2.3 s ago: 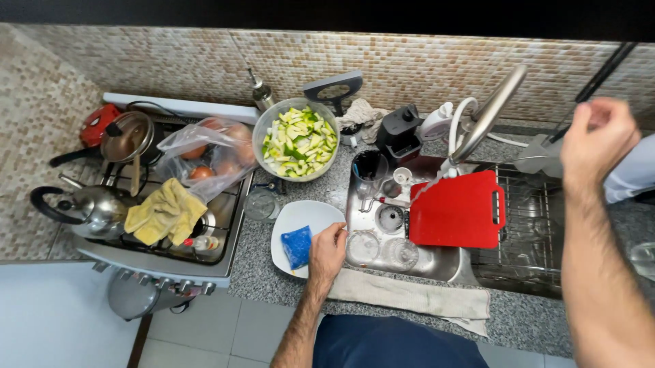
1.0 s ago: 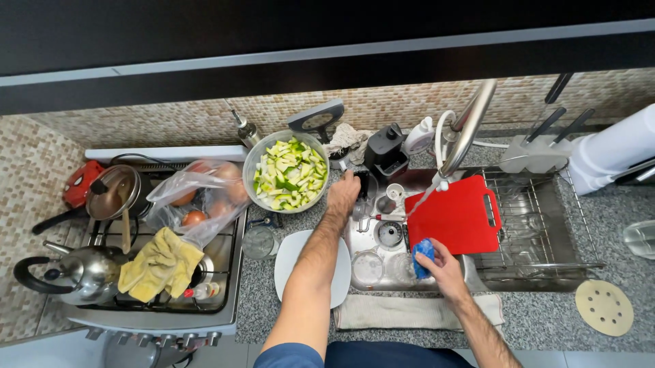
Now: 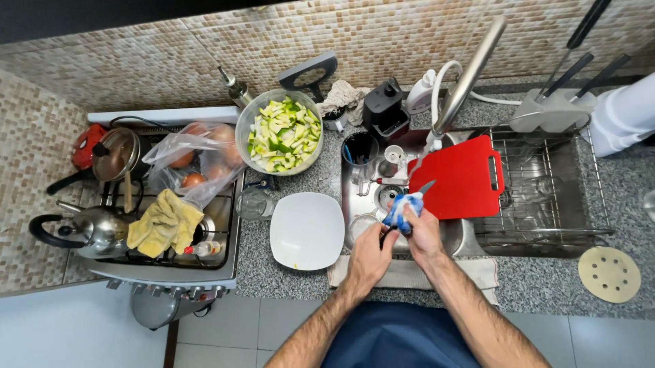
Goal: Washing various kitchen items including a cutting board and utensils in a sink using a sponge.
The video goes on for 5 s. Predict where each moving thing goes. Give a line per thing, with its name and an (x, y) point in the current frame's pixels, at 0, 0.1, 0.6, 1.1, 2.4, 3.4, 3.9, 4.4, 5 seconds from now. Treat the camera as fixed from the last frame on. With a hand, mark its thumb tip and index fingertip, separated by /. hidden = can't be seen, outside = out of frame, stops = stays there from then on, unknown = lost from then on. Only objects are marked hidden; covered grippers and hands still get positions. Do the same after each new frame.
blue sponge: (402, 212) (404, 210) (405, 210) (442, 197) (453, 235) (462, 238) (446, 236) (438, 241) (407, 226)
small black-handled knife: (403, 211) (406, 207) (400, 208) (395, 193) (411, 164) (567, 59) (565, 67) stops
left hand: (396, 230)/(390, 245) (397, 226)/(396, 246) (393, 225)/(394, 243) (389, 204)/(397, 206) (419, 174)/(411, 160) (543, 67)/(539, 70) (432, 193)/(425, 194) (344, 149)/(346, 139) (353, 149)/(351, 147)
right hand: (403, 197)/(403, 207) (406, 198)/(405, 208) (417, 190)/(409, 201) (448, 181)/(446, 190) (462, 216)/(454, 228) (467, 226)/(448, 231) (450, 221)/(435, 228) (445, 230)/(434, 231) (416, 207)/(406, 219)

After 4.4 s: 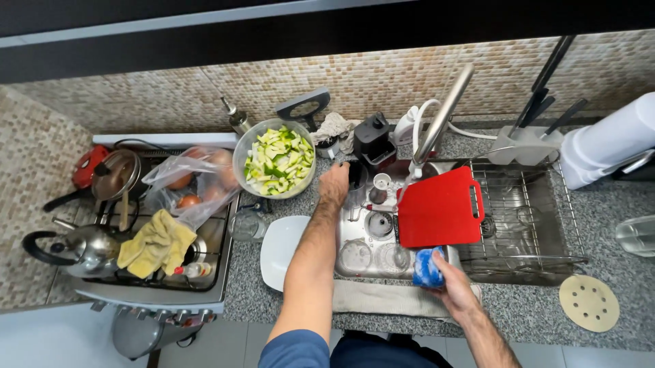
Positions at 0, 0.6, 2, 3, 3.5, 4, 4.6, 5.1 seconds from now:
blue sponge: (429, 267) (399, 251) (437, 198) (437, 248) (433, 253) (429, 252) (418, 253) (406, 257)
black-handled cutlery piece: hidden (343, 174) (403, 235) (402, 194) (400, 193) (478, 154) (561, 115) (561, 115)
left hand: (340, 177)/(342, 168) (348, 178)/(347, 176) (386, 255)/(391, 271) (404, 203)/(405, 192) (403, 197)/(400, 186) (467, 174)/(476, 157) (489, 178)/(498, 169) (336, 175)/(334, 169)
right hand: (436, 256)/(425, 258) (407, 233)/(398, 245) (424, 190)/(433, 192) (423, 242)/(429, 246) (421, 246)/(427, 251) (417, 249)/(422, 246) (414, 253)/(413, 245) (406, 246)/(399, 251)

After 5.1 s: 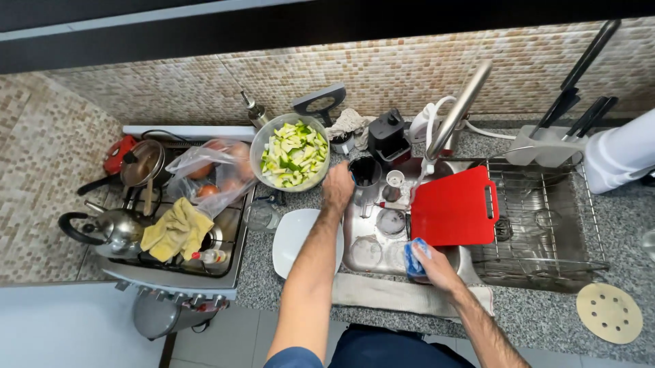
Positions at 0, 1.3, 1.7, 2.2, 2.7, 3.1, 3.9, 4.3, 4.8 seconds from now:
blue sponge: (416, 258) (396, 259) (401, 256) (384, 222) (414, 220) (425, 212) (441, 211) (439, 209) (441, 205)
black-handled spoon: hidden hidden (362, 168) (388, 223) (402, 237) (407, 232) (420, 235) (423, 235) (415, 230)
left hand: (348, 174)/(346, 167) (363, 172)/(359, 164) (362, 170)/(362, 165) (367, 253)/(367, 251) (393, 248)/(395, 264) (391, 243)/(387, 262) (406, 250)/(404, 269) (407, 248)/(409, 262) (409, 240)/(409, 244)
right hand: (415, 246)/(408, 252) (389, 252)/(392, 250) (402, 240)/(402, 247) (389, 205)/(385, 218) (421, 208)/(418, 212) (417, 208)/(424, 207) (433, 206)/(436, 207) (430, 205)/(432, 197) (435, 197)/(442, 196)

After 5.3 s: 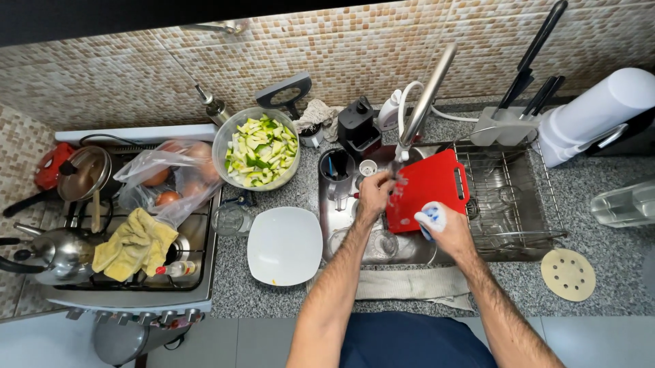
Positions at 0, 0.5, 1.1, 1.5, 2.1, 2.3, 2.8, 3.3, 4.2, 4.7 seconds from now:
blue sponge: (430, 219) (423, 226) (412, 235) (425, 244) (413, 248) (394, 241) (389, 252) (373, 220) (389, 197) (402, 194)
black-handled spoon: (389, 181) (388, 176) (414, 170) (531, 79) (533, 94) stops
black-handled spoon: hidden hidden hidden hidden hidden hidden hidden (320, 165) (374, 219) (383, 219)
left hand: (392, 184)/(395, 177) (395, 177)/(395, 168) (421, 176)/(422, 170) (527, 96)/(530, 87) (439, 184)/(436, 185) (333, 187)/(333, 188) (325, 159)/(326, 156) (325, 176)/(328, 171) (376, 229)/(377, 251) (382, 227)/(378, 250)
right hand: (417, 224)/(421, 211) (410, 232)/(414, 218) (402, 244)/(403, 228) (417, 249)/(416, 236) (409, 233)/(403, 229) (392, 224)/(385, 229) (393, 239)/(388, 236) (398, 208)/(376, 208) (386, 197)/(392, 189) (395, 195)/(399, 189)

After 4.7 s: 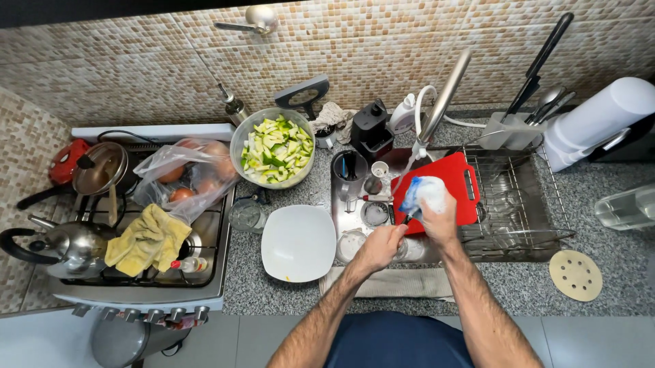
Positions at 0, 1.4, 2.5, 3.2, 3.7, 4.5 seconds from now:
blue sponge: (423, 194) (446, 229) (432, 246) (424, 237) (414, 243) (380, 216)
black-handled spoon: (410, 216) (410, 176) (498, 117) (527, 99) stops
left hand: (403, 226)/(398, 249) (411, 188)/(416, 181) (490, 129)/(493, 119) (453, 184)/(454, 178) (339, 166)/(339, 157) (364, 224)/(363, 222)
right hand: (416, 195)/(420, 189) (435, 222)/(439, 219) (418, 250)/(423, 235) (423, 239)/(416, 231) (429, 230)/(417, 227) (402, 203)/(387, 213)

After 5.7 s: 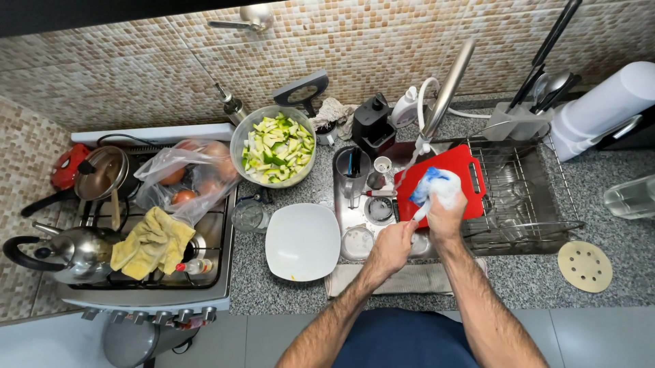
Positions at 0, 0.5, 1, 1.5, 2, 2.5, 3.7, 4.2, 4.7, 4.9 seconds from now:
blue sponge: (434, 188) (425, 196) (420, 204) (409, 209) (425, 233) (444, 238) (439, 241) (443, 253) (413, 243) (409, 241)
black-handled spoon: (422, 212) (413, 214) (423, 201) (402, 192) (402, 190) (418, 165) (491, 131) (535, 104) (563, 91) (563, 91)
left hand: (413, 223)/(413, 240) (408, 222)/(411, 240) (404, 203)/(406, 187) (399, 173)/(400, 184) (409, 184)/(411, 192) (414, 177)/(421, 172) (487, 138)/(492, 132) (517, 118)/(514, 108) (335, 174)/(334, 174) (338, 164)/(339, 161)
right hand: (424, 189)/(430, 179) (414, 196)/(417, 186) (406, 209)/(409, 200) (397, 214)/(397, 204) (418, 232)/(422, 223) (431, 236)/(436, 232) (430, 244)/(432, 236) (443, 258)/(435, 247) (418, 226)/(406, 226) (425, 220)/(406, 225)

